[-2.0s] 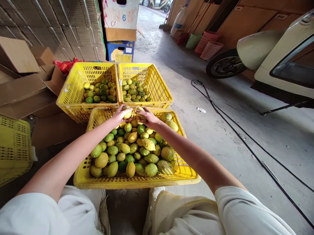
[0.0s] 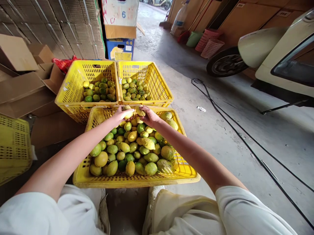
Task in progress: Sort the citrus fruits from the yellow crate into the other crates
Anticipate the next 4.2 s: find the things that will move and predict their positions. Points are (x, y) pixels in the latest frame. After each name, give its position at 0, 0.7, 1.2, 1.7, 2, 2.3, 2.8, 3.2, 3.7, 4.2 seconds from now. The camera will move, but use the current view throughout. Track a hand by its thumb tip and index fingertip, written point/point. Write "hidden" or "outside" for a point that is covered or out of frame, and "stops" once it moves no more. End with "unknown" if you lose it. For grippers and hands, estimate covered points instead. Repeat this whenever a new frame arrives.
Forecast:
left hand: (134, 110)/(128, 107) (132, 108)/(130, 108) (124, 106)/(127, 108) (133, 109)/(130, 108) (130, 109)/(126, 108) (132, 108)/(128, 109) (134, 111)/(129, 111) (131, 110)/(128, 110) (134, 112)/(129, 110) (124, 107)/(125, 108)

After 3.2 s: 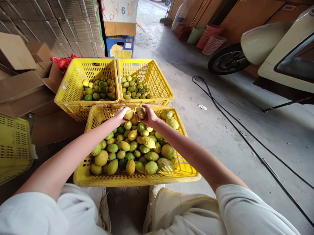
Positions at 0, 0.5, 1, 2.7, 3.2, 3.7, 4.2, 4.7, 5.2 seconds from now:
large pale yellow lemon: (172, 123) (172, 123) (172, 123) (172, 123) (172, 123) (172, 123) (168, 126) (160, 130) (152, 126)
left hand: (131, 109)/(128, 108) (134, 111)/(129, 109) (124, 106)/(125, 106) unknown
right hand: (140, 106)/(139, 108) (135, 108)/(141, 107) (142, 107)/(141, 106) (140, 102)/(138, 100) (137, 123)/(133, 118) (143, 123)/(143, 116) (158, 117)/(156, 116) (155, 128)/(153, 128) (145, 114)/(146, 121)

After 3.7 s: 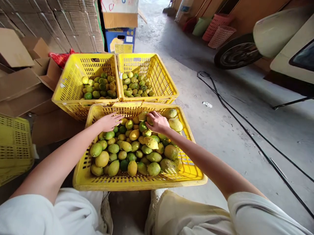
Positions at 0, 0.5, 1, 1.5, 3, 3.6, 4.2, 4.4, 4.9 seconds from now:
round green citrus fruit: hidden hidden hidden (126, 120) (134, 92) (127, 86) (122, 74) (117, 79) (126, 80)
large pale yellow lemon: (176, 124) (172, 126) (163, 130) (154, 127) (150, 91) (150, 89) (151, 74) (148, 72) (152, 77)
left hand: (114, 128)/(122, 124) (114, 141)/(110, 133) (110, 144)/(114, 138) (134, 125)/(131, 119) (141, 84)/(140, 84) (126, 80)/(130, 78) (116, 56)/(128, 59) (119, 61)/(123, 68) (122, 71)/(129, 71)
right hand: (145, 122)/(145, 115) (161, 117)/(159, 115) (157, 128)/(156, 128) (148, 113)/(148, 121) (149, 83)/(147, 85) (153, 79)/(145, 80) (154, 61)/(148, 61) (152, 70)/(148, 61) (156, 69)/(150, 64)

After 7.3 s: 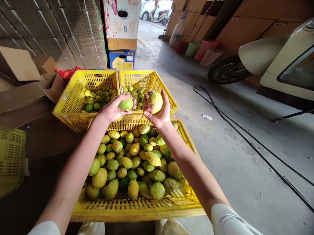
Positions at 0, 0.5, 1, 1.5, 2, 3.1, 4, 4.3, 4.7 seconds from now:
round green citrus fruit: (126, 103) (128, 97) (124, 98) (123, 95) (120, 94) (127, 90) (120, 90) (123, 88) (122, 91)
large pale yellow lemon: (155, 102) (154, 99) (148, 94) (152, 97) (153, 97) (154, 91) (157, 94) (153, 92) (152, 95)
left hand: (132, 93)/(130, 98) (125, 87)/(129, 89) (127, 85)/(130, 88) (126, 81)/(129, 83) (123, 80)/(125, 83) (120, 79)/(127, 77) (120, 76)/(124, 75) (117, 80)/(125, 75) (119, 75)/(125, 77)
right hand: (157, 89)/(152, 91) (157, 88)/(154, 83) (154, 89)/(151, 85) (156, 85)/(153, 85) (157, 84)/(154, 85) (159, 87)/(153, 79) (160, 83)/(159, 79) (159, 83)/(155, 81) (156, 83)/(151, 82)

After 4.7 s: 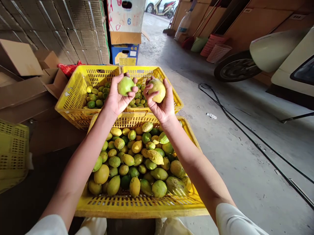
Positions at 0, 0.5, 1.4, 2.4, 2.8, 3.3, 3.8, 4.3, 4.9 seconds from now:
round green citrus fruit: (126, 86) (118, 78) (119, 87) (125, 85) (124, 86) (132, 82) (130, 88) (130, 90) (130, 86)
left hand: (123, 69)/(130, 72) (109, 69)/(121, 68) (118, 73)/(123, 75) (116, 75)/(123, 73) (122, 70)/(130, 74) (127, 73)/(135, 76) (130, 77)/(134, 78) (128, 76)/(134, 80) (128, 77)/(131, 78)

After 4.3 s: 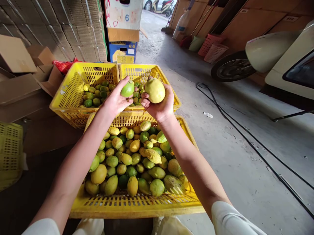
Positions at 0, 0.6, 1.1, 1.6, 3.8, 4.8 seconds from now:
round green citrus fruit: (127, 89) (128, 84) (123, 89) (112, 84) hidden hidden
large pale yellow lemon: (155, 90) (155, 87) (143, 103) hidden hidden hidden
small yellow-green lemon: (130, 134) (130, 134) (130, 134) (130, 134) (133, 127) (127, 99)
rough pale green lemon: (145, 125) (145, 125) (145, 125) (145, 125) (146, 115) (151, 98)
left hand: (125, 74)/(132, 78) (125, 75)/(128, 76) (124, 80)/(124, 80) (108, 73)/(112, 75) (135, 129)/(134, 123) (129, 87)/(131, 87)
right hand: (161, 78)/(151, 79) (162, 78)/(155, 77) (146, 97)/(142, 96) (142, 80)/(127, 83) (143, 107)/(139, 112) (155, 87)/(149, 88)

